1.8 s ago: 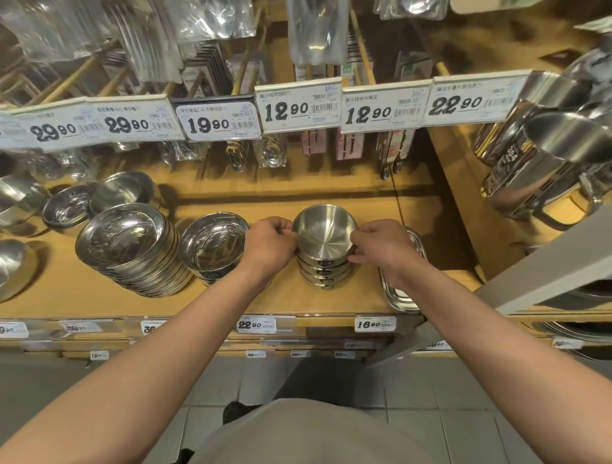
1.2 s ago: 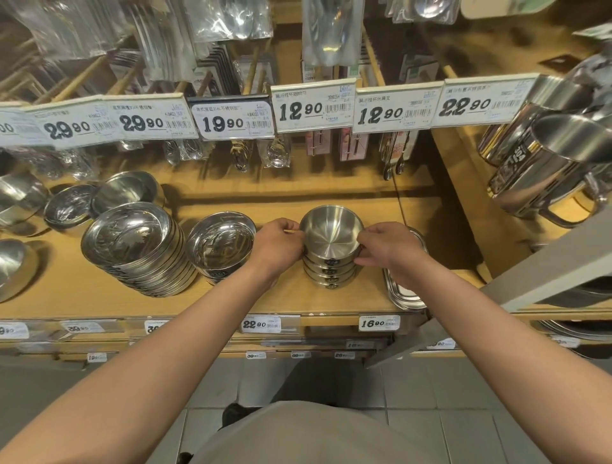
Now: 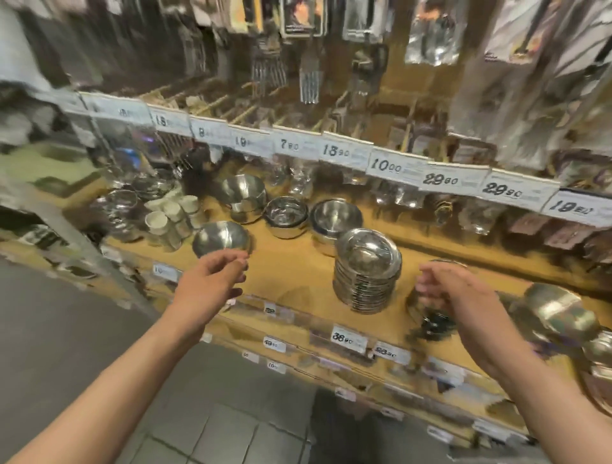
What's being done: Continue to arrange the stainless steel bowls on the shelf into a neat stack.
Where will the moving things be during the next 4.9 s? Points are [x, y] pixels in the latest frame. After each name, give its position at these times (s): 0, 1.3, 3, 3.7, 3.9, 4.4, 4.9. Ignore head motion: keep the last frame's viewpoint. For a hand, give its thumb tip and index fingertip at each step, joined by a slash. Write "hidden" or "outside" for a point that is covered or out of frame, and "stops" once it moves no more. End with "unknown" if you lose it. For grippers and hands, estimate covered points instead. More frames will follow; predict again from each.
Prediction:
polished steel bowl with label: [369, 255] [369, 255] [364, 238] [391, 251] [404, 252] [474, 308] [507, 279]
small brushed steel bowl: [336, 217] [336, 217] [336, 217] [335, 215] [324, 200] [337, 223] [409, 242]
left hand: [241, 259]/[250, 256] [215, 210]/[223, 211] [319, 217]/[313, 215] [336, 207]/[320, 205] [324, 201]/[313, 201] [312, 226]/[311, 228] [378, 246]/[386, 244]
right hand: [430, 267]/[413, 272] [288, 214]/[287, 223] [355, 249]/[357, 238] [391, 264]/[396, 250] [406, 268]/[407, 255] [487, 336]/[482, 334] [537, 306]/[535, 306]

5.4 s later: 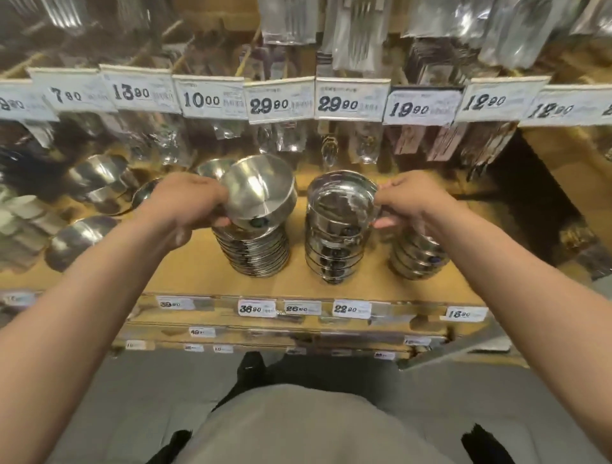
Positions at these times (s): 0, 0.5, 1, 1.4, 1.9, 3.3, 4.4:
small brushed steel bowl: [259, 192] [268, 205] [282, 221] [280, 221] [281, 220] [448, 192] [444, 211]
left hand: [222, 203]/[230, 200] [236, 215]/[239, 213] [249, 232]/[254, 230] [245, 233]/[251, 229] [247, 232]/[253, 228] [409, 193]/[420, 190] [418, 205]/[420, 200]
right hand: [373, 208]/[374, 205] [363, 207]/[367, 211] [366, 213]/[371, 215] [366, 214]/[368, 217] [365, 214]/[369, 218] [484, 190]/[476, 190] [470, 211]/[462, 204]

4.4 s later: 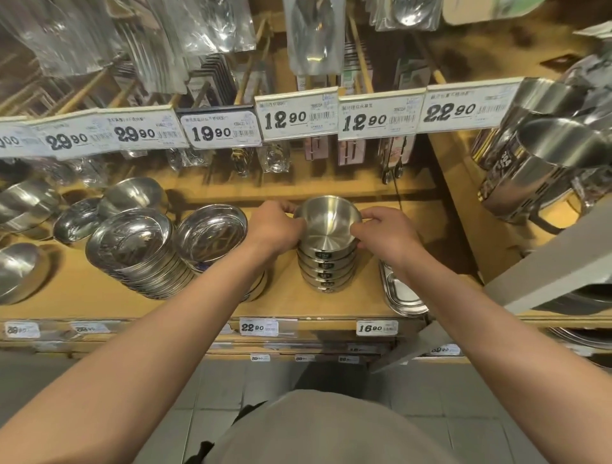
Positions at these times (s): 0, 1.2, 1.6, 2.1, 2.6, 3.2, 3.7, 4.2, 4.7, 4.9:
polished steel bowl: [80, 221] [80, 221] [80, 221] [80, 221] [80, 221] [80, 221] [85, 224] [74, 268] [68, 272] [79, 281]
left hand: [300, 221]/[304, 215] [262, 221]/[268, 217] [155, 284]/[165, 277] outside outside outside outside outside outside outside
right hand: [349, 225]/[350, 216] [389, 221]/[380, 218] [350, 252]/[334, 257] [124, 318]/[107, 329] [55, 291]/[47, 297] [66, 247]/[71, 249] [86, 235]/[87, 246] [80, 283]/[81, 286] [77, 275]/[80, 274] [85, 276]/[101, 274]

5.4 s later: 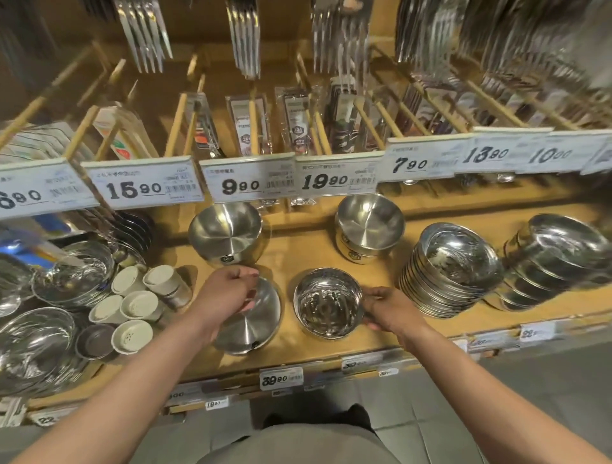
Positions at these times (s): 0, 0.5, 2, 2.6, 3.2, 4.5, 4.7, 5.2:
large brushed steel bowl: [369, 223] [369, 223] [235, 301] [232, 304] [230, 309] [202, 323] stops
left hand: [254, 276]/[262, 274] [343, 237]/[337, 242] [204, 311]/[198, 302] [202, 325]/[209, 321] [210, 330]/[204, 318] [190, 291]/[190, 291] [174, 264]/[177, 256] [148, 295]/[158, 284]
right hand: [357, 300]/[355, 297] [413, 294]/[404, 291] [269, 302]/[269, 284] [278, 292]/[269, 285] [277, 298]/[268, 289] [269, 285]/[282, 270] [256, 242]/[273, 231] [250, 228]/[257, 240]

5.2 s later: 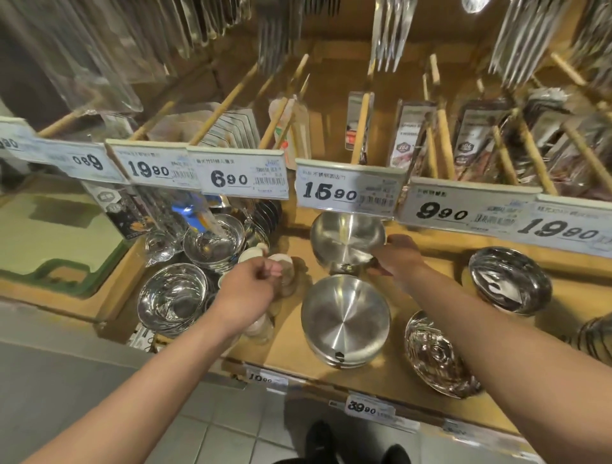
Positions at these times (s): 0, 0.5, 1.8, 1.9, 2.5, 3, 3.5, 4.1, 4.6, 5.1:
large brushed steel bowl: [347, 239] [434, 267] [348, 307] [349, 307] [341, 316] stops
polished steel bowl: hidden [345, 244] [345, 244] [345, 244] [345, 244] [348, 244] [358, 243] [332, 240] [329, 238] [327, 231]
polished steel bowl: [509, 280] [509, 280] [509, 280] [509, 280] [509, 280] [509, 280] [509, 280] [509, 282] [495, 282] [490, 273]
left hand: [273, 282]/[284, 274] [328, 267]/[338, 268] [304, 312]/[307, 310] [304, 310]/[307, 306] [306, 274]/[306, 272] [329, 234]/[325, 241] [334, 243]/[337, 254] [291, 246]/[299, 249] [288, 242]/[299, 242] [285, 236]/[294, 237]
right hand: [372, 240]/[375, 254] [462, 291]/[464, 277] [379, 329]/[377, 307] [379, 327]/[377, 308] [403, 294]/[414, 283] [440, 281]/[437, 271] [480, 308]/[470, 303] [504, 304]/[502, 314] [498, 302]/[497, 308] [502, 302]/[501, 301]

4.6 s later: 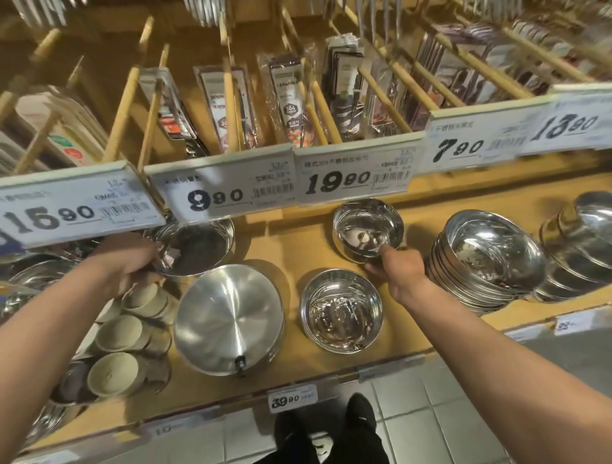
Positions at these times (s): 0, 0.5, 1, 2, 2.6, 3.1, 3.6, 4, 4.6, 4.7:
polished steel bowl: [191, 246] [185, 238] [168, 241] [213, 321] [263, 334] [290, 326] [314, 313] [354, 275] [348, 275] [347, 280]
polished steel bowl: [367, 230] [354, 226] [364, 259] [403, 317] [361, 329] [364, 328] [379, 332] [410, 386] stops
left hand: [144, 266]/[155, 263] [136, 262]/[146, 260] [125, 257]/[133, 263] [155, 367]/[165, 363] [219, 385]/[226, 374] [244, 369]/[254, 358] [275, 351]/[280, 338] [322, 299]/[319, 296] [324, 304]/[321, 309] [326, 313]/[322, 318]
right hand: [375, 247]/[376, 251] [372, 247]/[372, 247] [386, 282]/[384, 276] [411, 315]/[406, 309] [368, 310]/[371, 307] [367, 308]/[368, 311] [372, 299]/[373, 300] [386, 268]/[379, 257] [378, 264]/[384, 262] [377, 274]/[380, 271]

